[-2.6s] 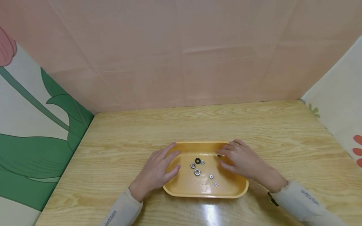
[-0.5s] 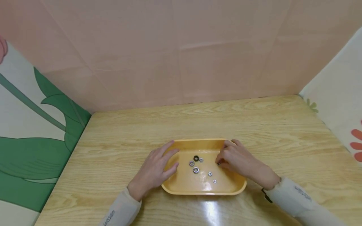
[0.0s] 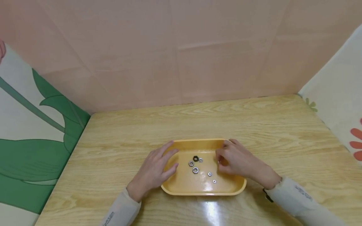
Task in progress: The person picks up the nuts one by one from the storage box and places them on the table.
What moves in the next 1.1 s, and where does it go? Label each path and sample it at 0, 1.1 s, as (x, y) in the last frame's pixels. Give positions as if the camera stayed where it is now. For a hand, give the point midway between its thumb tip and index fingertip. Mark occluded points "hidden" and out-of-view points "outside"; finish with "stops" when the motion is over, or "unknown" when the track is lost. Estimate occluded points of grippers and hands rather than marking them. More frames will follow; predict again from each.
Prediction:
small silver nut: (218, 163) (219, 154)
right hand: (226, 165) (225, 157)

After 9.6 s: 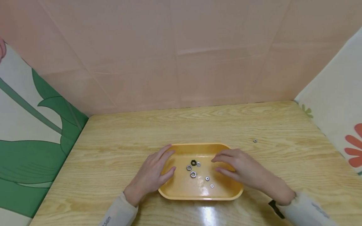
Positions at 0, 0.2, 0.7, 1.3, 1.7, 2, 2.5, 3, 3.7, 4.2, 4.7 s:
small silver nut: (207, 178) (207, 178) (207, 178) (207, 178) (207, 178) (207, 178) (207, 178) (207, 178) (208, 175) (209, 173) (211, 168)
right hand: (221, 167) (220, 167) (216, 171) (214, 175) (213, 177) (212, 178) (213, 181) (213, 180) (215, 178) (213, 177) (217, 170)

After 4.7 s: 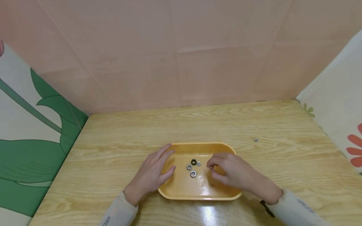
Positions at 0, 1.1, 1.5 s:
small silver nut: (211, 168) (225, 154) hidden
right hand: (217, 170) (231, 156) unknown

